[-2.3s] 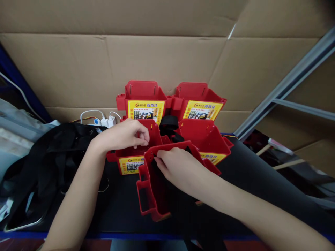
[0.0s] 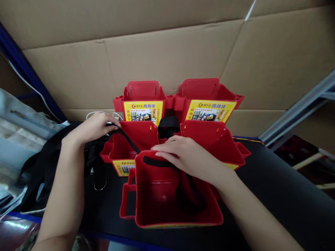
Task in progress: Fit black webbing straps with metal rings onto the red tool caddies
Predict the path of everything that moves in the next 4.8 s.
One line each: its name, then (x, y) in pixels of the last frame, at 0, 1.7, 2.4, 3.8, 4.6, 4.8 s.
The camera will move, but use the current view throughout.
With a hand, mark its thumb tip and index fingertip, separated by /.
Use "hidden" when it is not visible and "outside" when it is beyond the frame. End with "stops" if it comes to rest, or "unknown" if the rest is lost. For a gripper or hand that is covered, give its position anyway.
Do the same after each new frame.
black webbing strap with metal rings: (160, 162) (91, 131) (142, 92) (170, 124) (180, 111) (179, 111)
left hand: (118, 127)/(124, 127) (85, 95)/(89, 95) (128, 111)/(128, 95) (151, 107)/(149, 105) (166, 84)/(164, 88) (189, 111)/(184, 112)
right hand: (160, 151)/(154, 155) (157, 160)/(152, 151) (148, 88)/(144, 79) (169, 114)/(167, 110) (224, 125)/(208, 106) (193, 101)/(179, 105)

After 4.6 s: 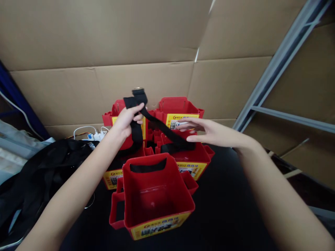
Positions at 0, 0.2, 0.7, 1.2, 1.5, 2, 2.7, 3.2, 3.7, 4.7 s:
black webbing strap with metal rings: (157, 123) (157, 123) (158, 136) (151, 130) (154, 133) (155, 136) (156, 134) (154, 133) stops
left hand: (145, 104)/(144, 107) (163, 123)/(160, 124) (152, 135)/(151, 137) (152, 134)/(150, 132) (154, 136)/(151, 132) (152, 137)/(149, 134) (153, 131)/(150, 134) (152, 130)/(147, 129) (152, 127)/(153, 125) (148, 134)/(152, 129)
right hand: (186, 132)/(176, 119) (165, 116)/(157, 119) (156, 129)/(159, 124) (154, 125)/(155, 125) (154, 128)/(151, 128) (156, 137)/(159, 134) (158, 124)/(162, 126) (156, 123)/(152, 126) (153, 129)/(155, 127) (156, 129)/(155, 130)

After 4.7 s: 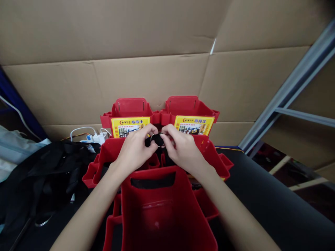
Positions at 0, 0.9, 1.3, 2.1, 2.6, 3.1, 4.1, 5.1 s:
black webbing strap with metal rings: (157, 141) (158, 142) (155, 138) (164, 137) (164, 152) (167, 142) (172, 135) (173, 137)
left hand: (152, 142)/(157, 135) (156, 140)/(160, 134) (151, 136)/(155, 131) (146, 140)/(152, 137) (154, 144)/(161, 138) (155, 142)/(160, 138) (158, 154)/(153, 156) (153, 134)/(152, 140)
right hand: (162, 136)/(161, 137) (160, 138)/(163, 135) (166, 132)/(158, 133) (209, 113)/(210, 108) (165, 150)/(162, 148) (186, 119)/(184, 127) (174, 125)/(171, 124) (178, 117)/(165, 123)

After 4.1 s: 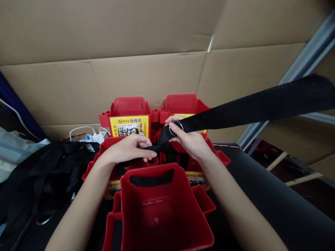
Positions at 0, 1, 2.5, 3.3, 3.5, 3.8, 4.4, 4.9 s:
black webbing strap with metal rings: (170, 132) (171, 135) (162, 138) (153, 179) (151, 178) (148, 175) (122, 162) (147, 157)
left hand: (157, 151)/(152, 154) (152, 132)/(151, 138) (122, 125)/(125, 133) (116, 161)/(128, 151) (119, 174)/(123, 178) (122, 160)/(121, 165) (58, 97)/(59, 98) (90, 112)/(101, 118)
right hand: (172, 123)/(169, 122) (176, 115)/(163, 121) (181, 140)/(180, 135) (135, 165)/(132, 167) (129, 164)/(136, 168) (125, 168)/(138, 166) (129, 166)/(139, 163) (116, 143)/(118, 140)

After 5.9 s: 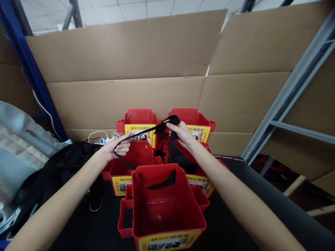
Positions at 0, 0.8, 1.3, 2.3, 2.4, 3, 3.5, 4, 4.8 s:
black webbing strap with metal rings: (162, 127) (172, 131) (148, 142) (163, 139) (162, 139) (162, 139) (161, 141) (160, 141) (171, 153)
left hand: (131, 131)/(122, 142) (140, 147)/(141, 149) (154, 117)/(159, 117) (162, 138)/(162, 141) (160, 136)/(161, 137) (161, 138)/(163, 139) (159, 138)/(163, 134) (160, 138)/(162, 137) (164, 139)/(164, 132)
right hand: (166, 123)/(164, 122) (179, 122)/(170, 123) (166, 138)/(163, 134) (166, 132)/(162, 130) (167, 131)/(164, 127) (164, 133)/(162, 133) (163, 131)/(166, 130) (161, 133)/(165, 130) (163, 137)/(161, 134)

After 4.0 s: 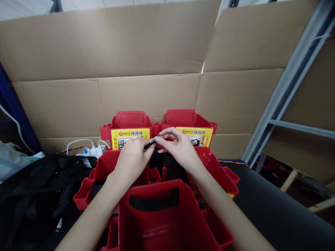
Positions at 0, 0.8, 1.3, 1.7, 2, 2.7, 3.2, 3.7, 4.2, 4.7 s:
black webbing strap with metal rings: (155, 149) (170, 165) (154, 150) (156, 154) (156, 153) (157, 150) (158, 153) (157, 151) (162, 148) (158, 154)
left hand: (154, 145)/(157, 143) (159, 146)/(159, 138) (155, 144)/(158, 134) (158, 146)/(158, 144) (156, 147)/(156, 143) (152, 150)/(160, 144) (151, 150)/(161, 148) (150, 149)/(160, 145) (148, 152)/(161, 146) (149, 152)/(162, 146)
right hand: (156, 138)/(161, 135) (159, 143)/(155, 140) (155, 143)/(157, 145) (157, 144)/(156, 148) (157, 148)/(159, 147) (159, 145)/(158, 144) (159, 145)/(160, 143) (166, 150)/(161, 150) (188, 131)/(184, 130) (168, 147)/(160, 152)

